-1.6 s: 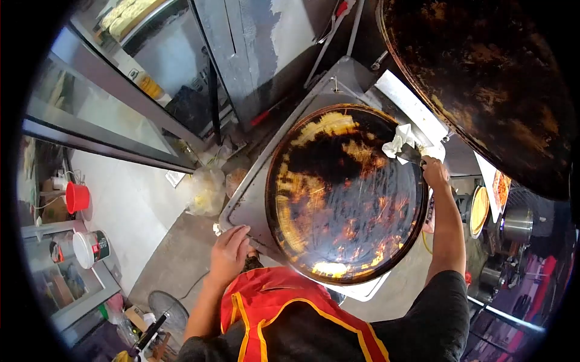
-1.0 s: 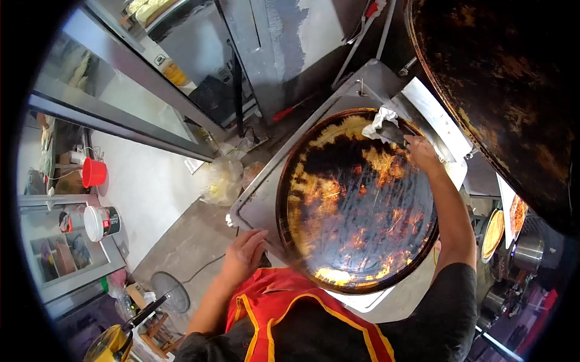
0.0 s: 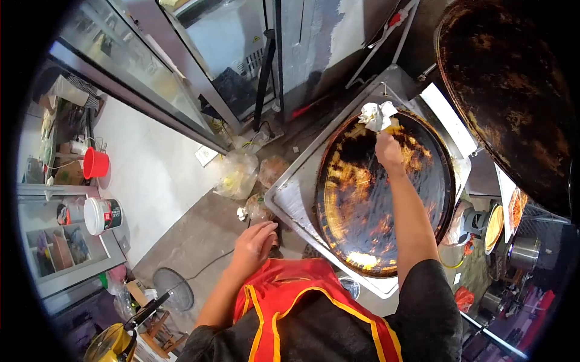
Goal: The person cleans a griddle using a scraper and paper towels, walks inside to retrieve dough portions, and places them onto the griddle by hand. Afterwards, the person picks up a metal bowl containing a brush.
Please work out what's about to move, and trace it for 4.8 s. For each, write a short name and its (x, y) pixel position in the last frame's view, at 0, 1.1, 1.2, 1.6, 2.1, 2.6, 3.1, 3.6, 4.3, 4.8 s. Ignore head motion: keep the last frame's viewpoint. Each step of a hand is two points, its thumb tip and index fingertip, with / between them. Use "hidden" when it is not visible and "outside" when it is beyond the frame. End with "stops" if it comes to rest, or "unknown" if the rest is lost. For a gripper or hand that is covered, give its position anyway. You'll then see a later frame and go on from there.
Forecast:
metal scraper with black and yellow handle: (384, 132) (350, 246) (350, 250) (319, 230) (280, 246) (339, 285) (390, 290) (389, 285) hidden hidden
crumpled white paper towels: (377, 115) (326, 207) (329, 206) (300, 162) (265, 168) (239, 173) (239, 173) (239, 173) (239, 173) hidden
left hand: (272, 238)/(274, 225) (327, 235)/(330, 224) (330, 236)/(332, 228) (271, 213)/(274, 211) (225, 212)/(223, 196) (217, 253)/(218, 253) (227, 276)/(228, 274) (203, 297)/(205, 298) (145, 255)/(147, 254) (103, 200)/(106, 200)
right hand: (377, 141)/(379, 138) (357, 246)/(349, 248) (359, 247)/(350, 249) (332, 231)/(322, 232) (288, 262)/(288, 251) (337, 303)/(349, 292) (387, 303)/(394, 298) (386, 292)/(397, 288) (272, 272)/(273, 268) (197, 203)/(202, 204)

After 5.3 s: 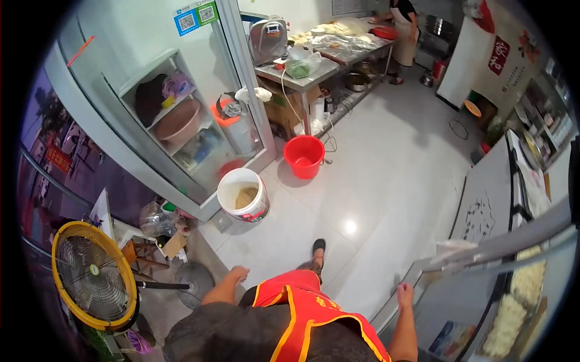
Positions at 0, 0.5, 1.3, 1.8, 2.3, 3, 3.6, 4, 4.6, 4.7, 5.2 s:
rectangular dough sheet: hidden hidden (345, 24) (345, 24) (345, 24) (346, 23) (348, 19) (348, 18) (362, 22) (368, 25) (381, 33)
left hand: (249, 269)/(248, 273) (325, 151)/(325, 155) (356, 50)/(357, 52) (349, 33)/(349, 35) (342, 28)/(342, 30) (341, 26)/(341, 28) (348, 17)/(346, 18) (343, 21)/(345, 22) (363, 18)/(362, 20) (370, 20)/(368, 21) (382, 31)/(380, 32)
right hand: (398, 288)/(397, 286) (408, 236)/(410, 237) (397, 73)/(397, 74) (390, 50)/(390, 51) (356, 23)/(355, 23) (352, 23)/(351, 21) (351, 19)/(349, 19) (352, 14)/(350, 12) (376, 21)/(374, 21) (378, 24)/(374, 24) (389, 39)/(384, 42)

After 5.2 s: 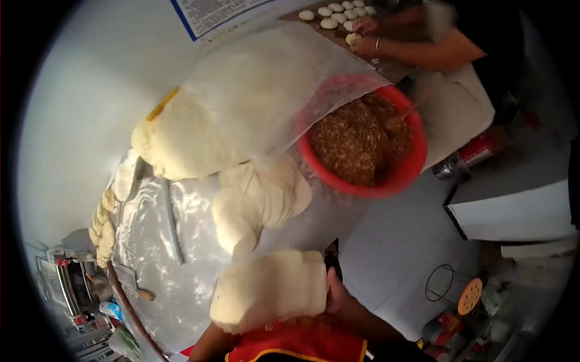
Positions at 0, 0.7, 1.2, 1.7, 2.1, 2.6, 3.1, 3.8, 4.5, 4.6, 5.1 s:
rectangular dough sheet: (270, 288) (293, 248) (294, 253) (306, 287) outside outside outside outside outside hidden hidden
left hand: (275, 282)/(273, 266) (325, 211)/(321, 208) (329, 215)/(326, 212) (323, 257)/(322, 251) outside outside unknown
right hand: (326, 268)/(300, 271) (346, 242)/(331, 252) (350, 248)/(338, 256) (345, 272)/(333, 276) outside outside outside unknown

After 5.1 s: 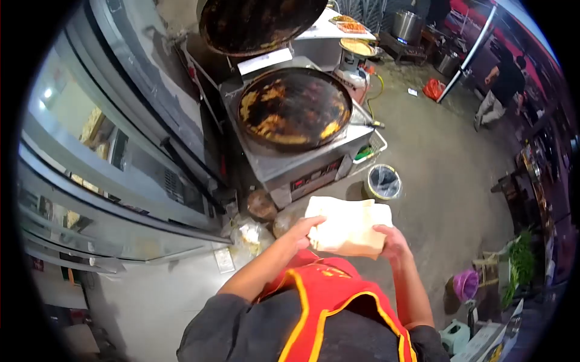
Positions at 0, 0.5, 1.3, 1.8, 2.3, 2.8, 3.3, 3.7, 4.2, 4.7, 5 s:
rectangular dough sheet: (348, 226) (318, 128) (310, 131) (312, 129) (322, 101) (317, 93) stops
rectangular dough sheet: hidden hidden hidden hidden (312, 104) (310, 119) (308, 123) (307, 119) (274, 102) stops
left hand: (324, 217)/(331, 214) (300, 121)/(303, 122) (294, 122)/(287, 119) (300, 120)/(295, 125) (306, 89)/(301, 94) (286, 113)/(278, 116) (286, 122)/(281, 123) (292, 117)/(287, 120) (262, 104)/(253, 106) (294, 116)/(291, 114) (302, 118)/(299, 114)
right hand: (374, 227)/(366, 218) (336, 110)/(332, 112) (325, 111)/(321, 105) (328, 110)/(326, 105) (332, 82)/(330, 81) (326, 101)/(323, 98) (314, 109)/(314, 107) (317, 108)/(317, 106) (301, 91)/(300, 91) (324, 112)/(321, 107) (326, 112)/(323, 106)

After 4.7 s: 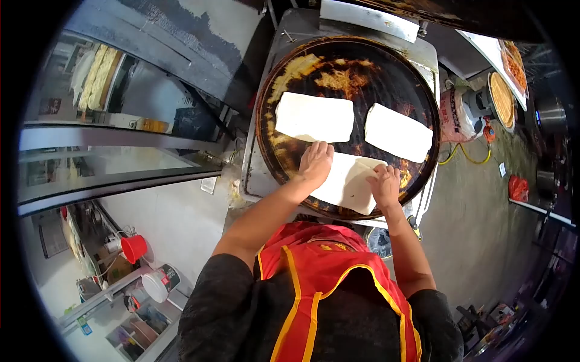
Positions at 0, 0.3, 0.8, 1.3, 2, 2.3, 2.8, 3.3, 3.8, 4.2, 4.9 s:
rectangular dough sheet: (348, 182) (343, 186) (353, 165) (358, 73) (354, 72) (361, 74) stops
rectangular dough sheet: hidden (342, 187) (342, 187) (342, 187) (342, 187) (342, 187) (342, 187) (342, 187) (342, 179) (346, 175) (361, 168)
left hand: (326, 160)/(329, 150) (330, 178)/(332, 167) (326, 148)/(324, 142) (334, 67)/(325, 53) (339, 75)/(330, 56) (307, 116)/(302, 95) (311, 117)/(303, 96) (393, 134)/(393, 113) (335, 178)/(339, 154) (337, 187)/(340, 161) (425, 286)/(447, 280)
right hand: (373, 179)/(377, 169) (364, 198)/(368, 188) (385, 164)/(382, 157) (391, 75)/(397, 66) (366, 78)/(376, 62) (319, 120)/(324, 97) (327, 122)/(334, 99) (398, 134)/(407, 119) (357, 185)/(354, 162) (361, 182)/(357, 160) (417, 271)/(433, 264)

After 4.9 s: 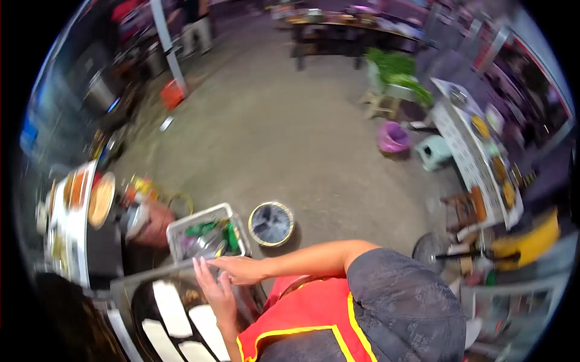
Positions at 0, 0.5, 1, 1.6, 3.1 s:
metal bowl: (459, 94) (459, 94) (459, 94) (461, 91) (424, 119)
wooden-handled brush: hidden hidden (457, 97) (457, 97) (395, 134)
left hand: (223, 275)/(202, 260) (365, 210)/(363, 192) (446, 138)/(441, 139) (456, 101)/(454, 100) (418, 142)/(417, 142)
right hand: (224, 280)/(212, 263) (390, 216)/(391, 203) (446, 207)/(449, 202) (461, 174)/(464, 175) (446, 138)/(439, 130)

